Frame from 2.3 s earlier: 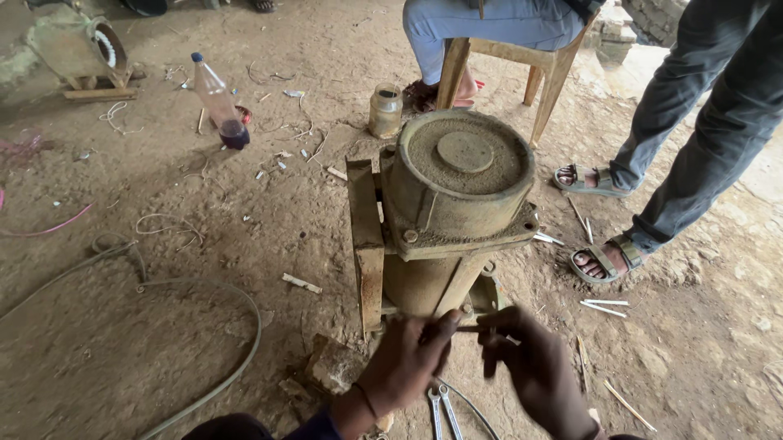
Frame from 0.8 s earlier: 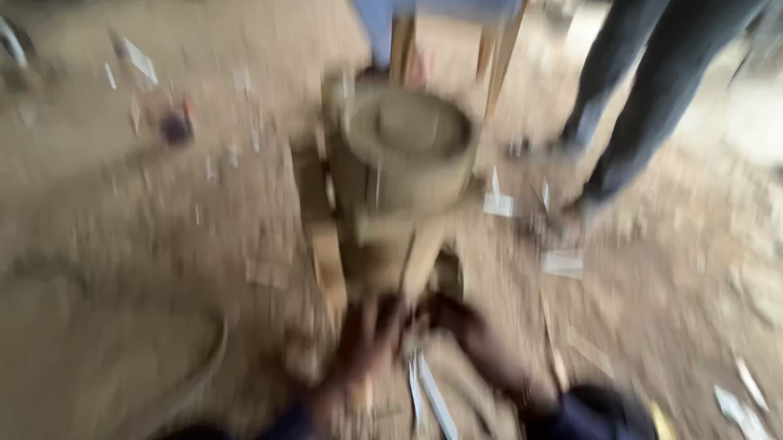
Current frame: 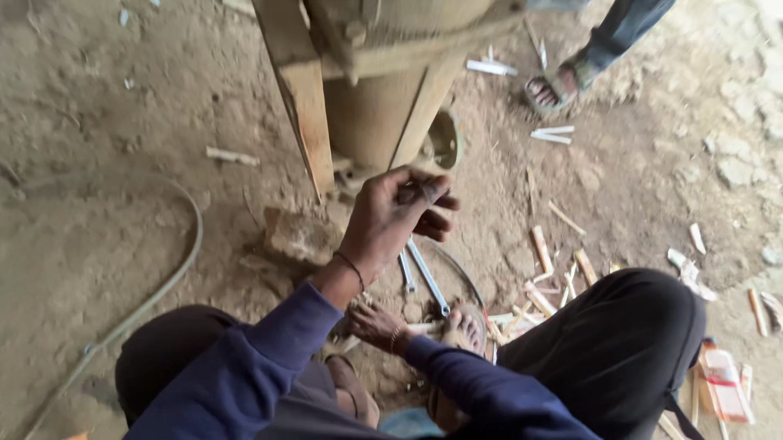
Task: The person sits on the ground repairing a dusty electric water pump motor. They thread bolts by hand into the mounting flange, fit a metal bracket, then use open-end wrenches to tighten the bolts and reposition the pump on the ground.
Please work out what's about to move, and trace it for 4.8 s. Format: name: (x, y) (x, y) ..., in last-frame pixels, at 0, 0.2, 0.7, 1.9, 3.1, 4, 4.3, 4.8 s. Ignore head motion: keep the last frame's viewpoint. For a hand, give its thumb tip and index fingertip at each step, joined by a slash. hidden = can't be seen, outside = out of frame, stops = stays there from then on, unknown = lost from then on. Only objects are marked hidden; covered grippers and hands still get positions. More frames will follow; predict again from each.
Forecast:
rusty metal bolt: (418, 189) (410, 165) (400, 155) (500, 8) outside (503, 3) outside (504, 2)
left hand: (439, 181)/(447, 185) (430, 151)/(436, 164) (425, 152)/(418, 143) (492, 53)/(481, 30) (496, 52)/(481, 36) (481, 64)/(478, 33) (479, 62)/(478, 34) (474, 62)/(478, 43)
right hand: (351, 333)/(334, 321) (355, 316)/(333, 300) (375, 272)/(371, 260) outside outside outside (514, 3)/outside (514, 3)/outside

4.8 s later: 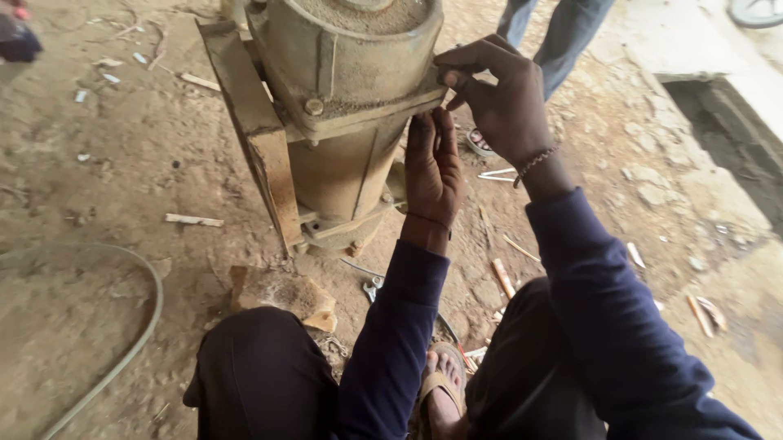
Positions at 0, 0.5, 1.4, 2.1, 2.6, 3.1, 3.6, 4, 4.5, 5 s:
left hand: (422, 123)/(423, 107) (412, 126)/(413, 109) (395, 127)/(402, 116) (378, 116)/(378, 113) (386, 116)/(390, 104) (390, 118)/(396, 101) (396, 117)/(408, 97) (407, 117)/(412, 92) (399, 119)/(405, 109) (411, 112)/(417, 87)
right hand: (448, 76)/(446, 61) (429, 85)/(443, 72) (424, 71)/(430, 56) (401, 82)/(402, 73) (402, 77)/(413, 75) (394, 78)/(404, 87) (405, 85)/(407, 86) (400, 84)/(409, 83) (414, 92)/(407, 77) (412, 89)/(412, 78)

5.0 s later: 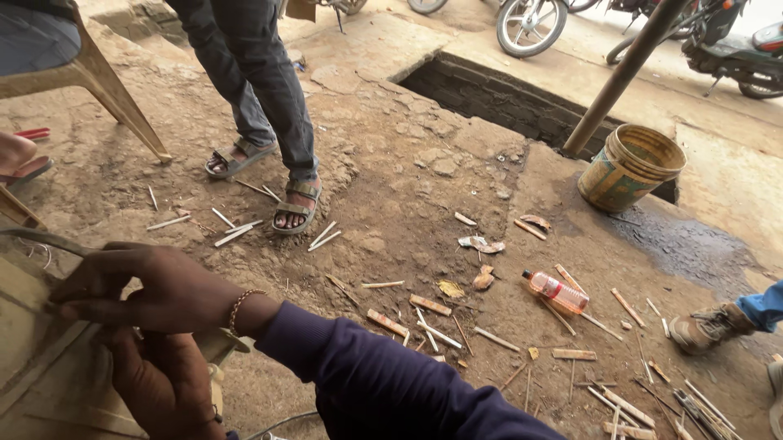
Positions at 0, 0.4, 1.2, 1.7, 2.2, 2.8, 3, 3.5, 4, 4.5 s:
left hand: (106, 327)/(106, 289) (114, 328)/(116, 288) (114, 327)/(123, 288) (107, 326)/(110, 289) (109, 333)/(107, 297) (100, 337)/(104, 288) (96, 342)/(107, 295) (127, 320)/(123, 284) (93, 342)/(107, 301) (115, 324)/(121, 286)
right hand: (68, 323)/(73, 302) (67, 320)/(93, 301) (59, 320)/(102, 305) (84, 317)/(73, 304) (74, 319)/(94, 303) (75, 315)/(71, 296) (82, 316)/(68, 301) (68, 323)/(100, 310) (77, 319)/(68, 305) (65, 320)/(88, 299)

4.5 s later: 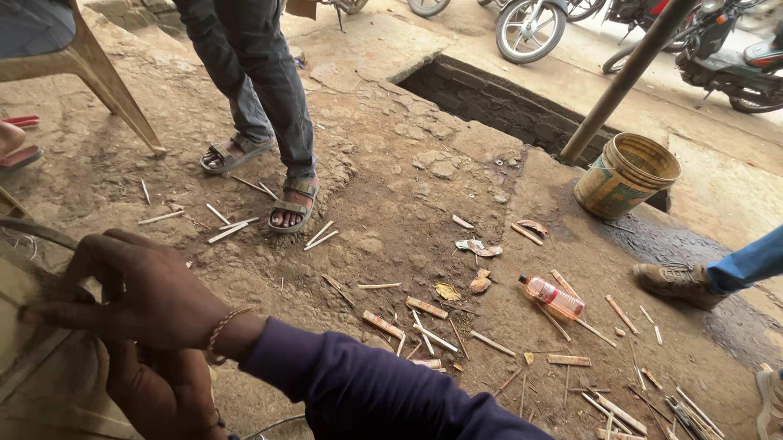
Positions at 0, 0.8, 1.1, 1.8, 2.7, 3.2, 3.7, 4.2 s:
right hand: (53, 319)/(78, 296) (72, 311)/(83, 293) (68, 310)/(91, 289) (64, 310)/(89, 284) (64, 305)/(74, 281) (72, 307)/(81, 286) (75, 297)/(98, 284) (69, 308)/(75, 287)

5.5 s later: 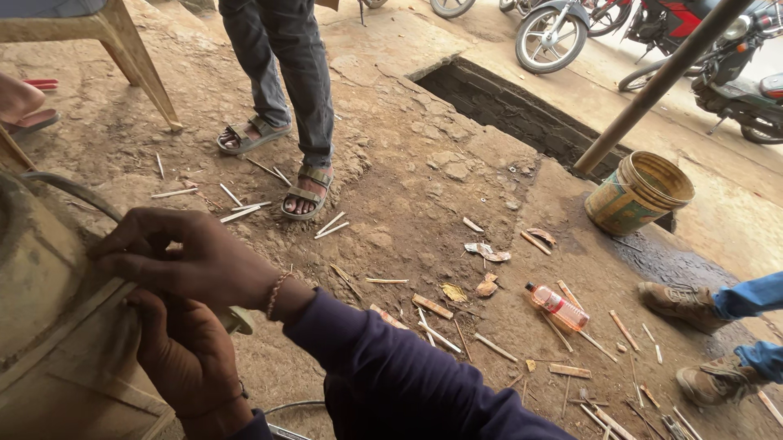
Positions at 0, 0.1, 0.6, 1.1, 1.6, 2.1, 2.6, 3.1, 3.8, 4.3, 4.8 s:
left hand: (138, 302)/(136, 274) (135, 298)/(135, 278) (138, 299)/(132, 278) (130, 303)/(133, 267) (120, 305)/(139, 261) (122, 303)/(133, 280) (135, 300)/(128, 261) (129, 303)/(118, 248) (151, 299)/(131, 258) (123, 304)/(125, 259) (133, 300)/(123, 255)
right hand: (95, 272)/(103, 262) (99, 273)/(112, 262) (100, 274)/(112, 259) (106, 277)/(111, 265) (121, 274)/(109, 262) (102, 281)/(107, 258) (102, 279)/(131, 267) (108, 277)/(111, 257) (99, 275)/(125, 263) (115, 280)/(113, 266) (104, 280)/(124, 269)

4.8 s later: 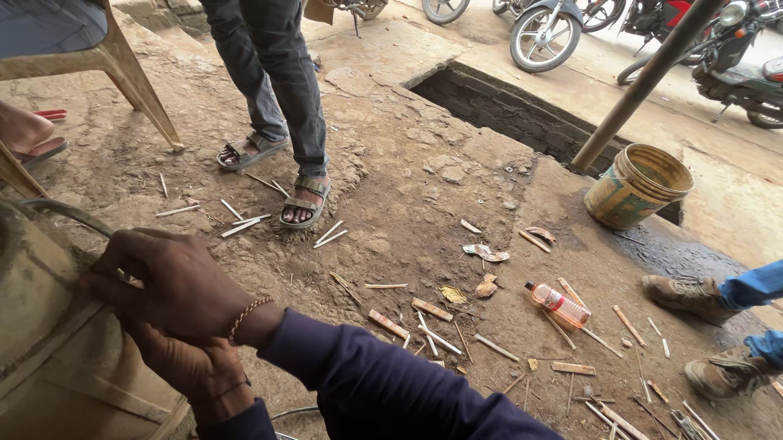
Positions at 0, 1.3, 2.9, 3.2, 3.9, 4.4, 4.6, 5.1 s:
short open-end wrench: hidden hidden hidden hidden (174, 384) (181, 334) (190, 323) (180, 306)
long silver ring wrench: (271, 424) (271, 424) hidden hidden (253, 244) (255, 253) (211, 303) (232, 281)
left hand: (123, 308)/(116, 267) outside unknown
right hand: (94, 290)/(114, 279) (314, 233)/(315, 237) unknown

